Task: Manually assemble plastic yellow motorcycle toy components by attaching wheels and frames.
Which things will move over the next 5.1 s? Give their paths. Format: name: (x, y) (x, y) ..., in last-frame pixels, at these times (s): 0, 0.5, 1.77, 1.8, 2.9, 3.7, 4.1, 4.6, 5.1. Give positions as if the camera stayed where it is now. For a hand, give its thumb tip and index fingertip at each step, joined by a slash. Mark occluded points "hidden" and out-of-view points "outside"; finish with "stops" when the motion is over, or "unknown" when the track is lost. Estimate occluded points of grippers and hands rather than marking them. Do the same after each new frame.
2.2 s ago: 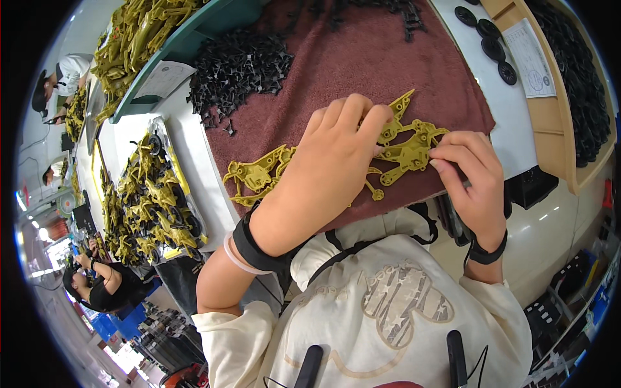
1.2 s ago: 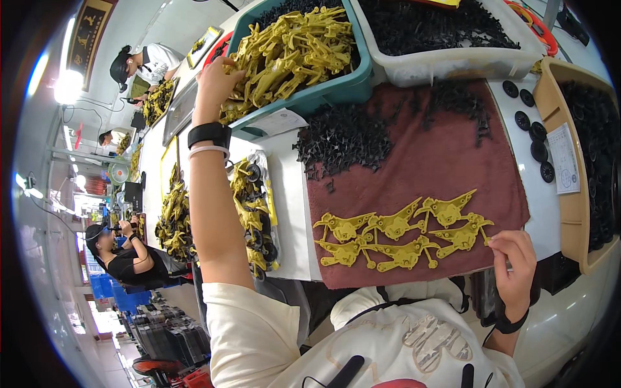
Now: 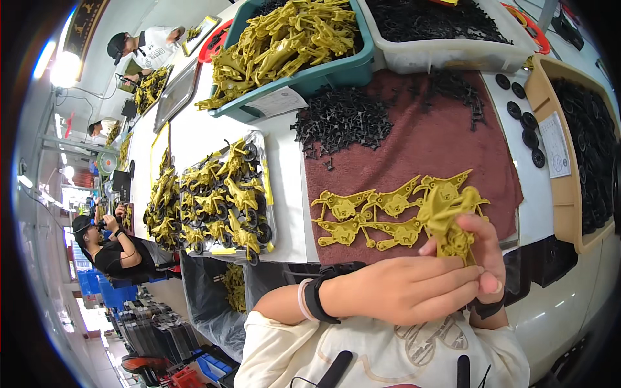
yellow motorcycle frame half: (451, 221) (426, 264) (466, 217) (472, 213) (434, 239) (506, 191) (503, 184) (498, 218) (494, 225)
yellow motorcycle frame half: (441, 204) (414, 235) (452, 203) (457, 200) (427, 222) (367, 227) (377, 225) (462, 176) (491, 193)
left hand: (446, 295)/(467, 283) (428, 286)/(431, 229) (394, 241)/(396, 199) (398, 241)/(400, 198) (447, 287)/(422, 180) (383, 245)/(374, 195) (389, 224)/(375, 191) (451, 161)/(451, 157) (502, 167)/(506, 154)
right hand: (496, 289)/(447, 214) (422, 315)/(420, 239) (472, 227)/(472, 200) (477, 222)/(478, 195) (430, 271)/(440, 245) (519, 211)/(522, 202) (502, 222)/(506, 207) (471, 247)/(482, 234) (531, 216)/(539, 193)

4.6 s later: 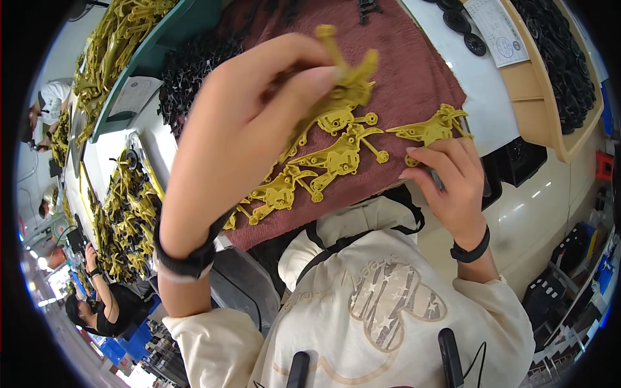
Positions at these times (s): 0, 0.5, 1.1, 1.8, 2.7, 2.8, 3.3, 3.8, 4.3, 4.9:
yellow motorcycle frame half: (436, 129) (431, 139) (431, 139) (431, 139) (431, 139) (431, 139) (431, 139) (431, 139) (431, 139) (416, 136)
yellow motorcycle frame half: (344, 87) (414, 99) (405, 95) (405, 95) (395, 96) (419, 73) (422, 78) (405, 90) (395, 82) (395, 82)
black toy wheel: hidden hidden hidden (332, 140) (334, 210) (310, 227) (279, 236) (267, 181) (278, 183) (302, 215)
black toy wheel: (475, 45) (475, 45) (484, 84) (492, 108) hidden hidden hidden hidden (479, 99) (479, 99)
left hand: (313, 71)/(321, 66) (422, 62)/(423, 45) (447, 31)/(449, 20) (325, 164)/(339, 111) (333, 221)/(329, 179) (322, 236)/(308, 195) (289, 247)/(272, 213) (280, 197)/(258, 162) (290, 198)/(270, 162) (310, 230)/(298, 188)
right hand: (408, 174)/(416, 155) (483, 118)/(487, 88) (482, 100)/(481, 74) (489, 118)/(487, 89) (415, 103)/(408, 75) (423, 87)/(422, 43) (436, 70)/(433, 44) (429, 108)/(415, 88) (434, 137)/(423, 103) (443, 140)/(430, 115)

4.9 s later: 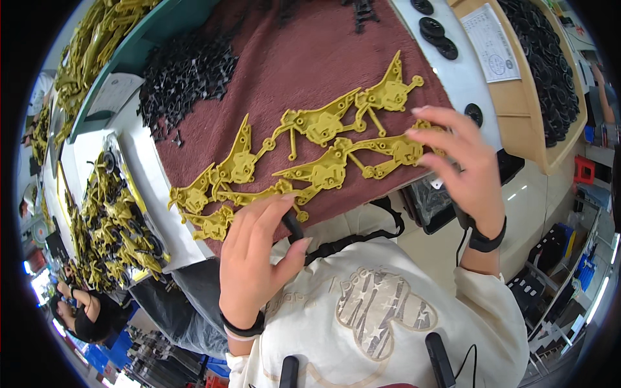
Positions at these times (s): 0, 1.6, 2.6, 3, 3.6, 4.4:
black toy wheel: (293, 226) (386, 173) (385, 173) (385, 173) (385, 173) hidden
black toy wheel: (473, 115) (432, 154) (425, 150) stops
black toy wheel: (432, 28) (432, 28) (432, 28) (434, 45) (299, 124) (271, 232)
black toy wheel: (446, 48) (446, 48) (446, 48) (471, 99) (473, 149) (377, 171)
left hand: (298, 240)/(288, 199) (379, 195)/(387, 161) (398, 72)/(423, 39) (429, 47)/(443, 39) (323, 161)/(335, 97) (277, 249)/(268, 216)
right hand: (433, 153)/(423, 129) (432, 172)/(440, 152) (448, 106)/(447, 65) (473, 118)/(468, 96) (473, 169)/(480, 141) (380, 186)/(371, 162)

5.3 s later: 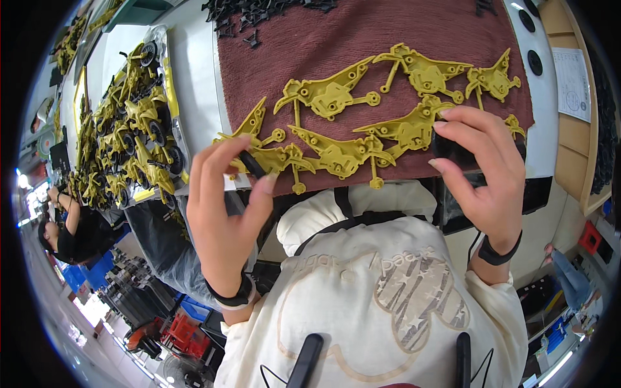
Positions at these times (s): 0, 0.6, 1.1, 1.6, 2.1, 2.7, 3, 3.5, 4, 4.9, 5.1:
yellow motorcycle frame half: (244, 134) (244, 134) (244, 134) (248, 132) (234, 97) (226, 98) stops
yellow motorcycle frame half: (272, 161) (264, 168) (264, 168) (271, 167) (282, 158) (248, 142) (215, 143) stops
yellow motorcycle frame half: (342, 157) (342, 157) (342, 157) (342, 157) (342, 157) (342, 157) (342, 157) (329, 139) (290, 146) (278, 143) (275, 143)
yellow motorcycle frame half: (412, 131) (412, 131) (412, 131) (412, 131) (412, 131) (412, 131) (412, 131) (401, 133) (383, 150) (382, 141) (382, 141)
black toy wheel: (252, 165) (239, 122) (220, 208) hidden hidden (243, 173) (251, 173) (265, 175) (279, 176) hidden hidden
black toy wheel: (444, 144) (428, 138) (378, 115) hidden hidden hidden (448, 143) hidden hidden (428, 169) (439, 162)
left hand: (266, 176)/(245, 139) (245, 138)/(228, 108) (248, 190)/(221, 191) (278, 179)/(258, 149) (279, 169)/(265, 144) (263, 152)/(242, 131) (305, 186)/(297, 155) (336, 164)/(319, 123) (305, 169)/(282, 130) (332, 201)/(344, 162) (326, 195)/(339, 159)
right hand: (444, 161)/(446, 130) (435, 159)/(433, 123) (355, 118)/(350, 89) (279, 104)/(266, 87) (271, 71)/(277, 54) (392, 102)/(380, 64) (459, 159)/(453, 113) (421, 150)/(407, 114) (411, 167)/(392, 135) (422, 178)/(413, 142) (403, 168)/(403, 125)

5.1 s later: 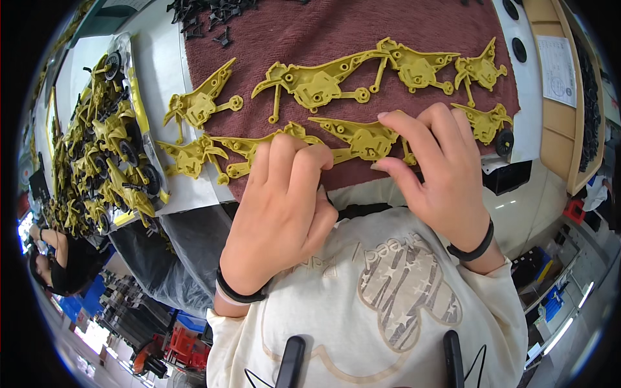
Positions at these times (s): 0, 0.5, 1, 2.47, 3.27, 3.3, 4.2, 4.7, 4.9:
yellow motorcycle frame half: (371, 140) (388, 132) stops
black toy wheel: hidden (325, 188) (346, 167) (349, 150) (344, 155) stops
black toy wheel: (437, 161) (464, 141) (461, 143) (429, 163) (427, 158) stops
black toy wheel: (519, 49) (519, 49) (519, 49) (519, 49) (519, 49) (519, 49) (528, 105) (487, 143) (443, 150)
black toy wheel: (510, 9) (510, 9) (510, 9) (510, 9) (510, 9) (510, 9) outside (38, 192) (62, 222)
left hand: (314, 201)/(326, 164) (324, 186)/(330, 167) (322, 176)/(349, 153) (346, 175)/(344, 134) (374, 176)/(382, 123) (394, 172)/(409, 120) (505, 5)/outside unknown
right hand: (392, 165)/(391, 121) (457, 152)/(451, 115) (459, 158)/(457, 109) (416, 182)/(430, 153) (516, 104)/(531, 74) (520, 98)/(535, 68) (529, 121)/(538, 97) (480, 165)/(497, 121) (446, 175)/(448, 126)

